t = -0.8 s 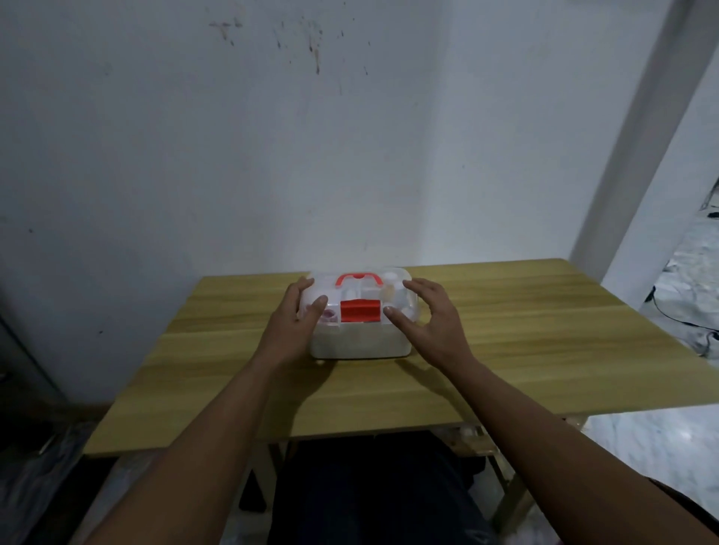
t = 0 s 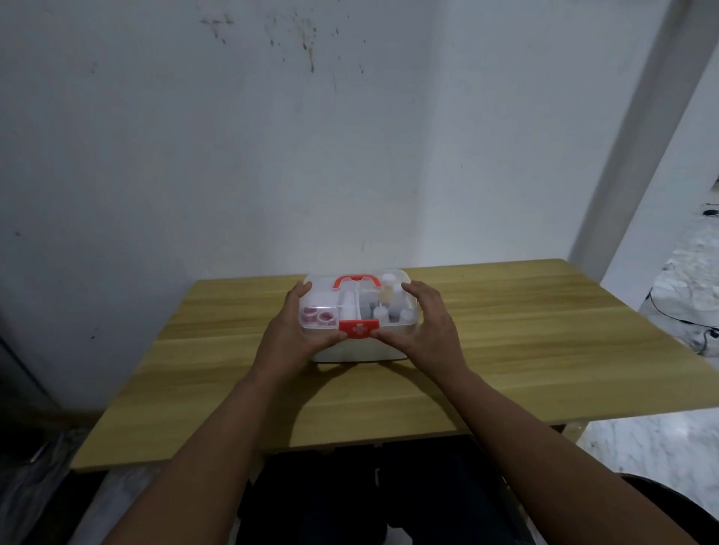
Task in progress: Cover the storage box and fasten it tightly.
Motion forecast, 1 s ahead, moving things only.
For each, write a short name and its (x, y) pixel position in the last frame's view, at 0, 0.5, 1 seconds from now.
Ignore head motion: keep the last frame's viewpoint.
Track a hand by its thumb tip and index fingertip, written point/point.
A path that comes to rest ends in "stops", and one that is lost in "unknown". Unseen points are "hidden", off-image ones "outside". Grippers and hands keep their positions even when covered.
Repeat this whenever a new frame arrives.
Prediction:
white first aid box with clear lid and red latch: (358, 318) (370, 286) (370, 265)
left hand: (348, 337)/(312, 282) (354, 307)/(328, 253) (354, 282)/(333, 236)
right hand: (372, 332)/(404, 287) (387, 303)/(408, 257) (386, 278)/(403, 238)

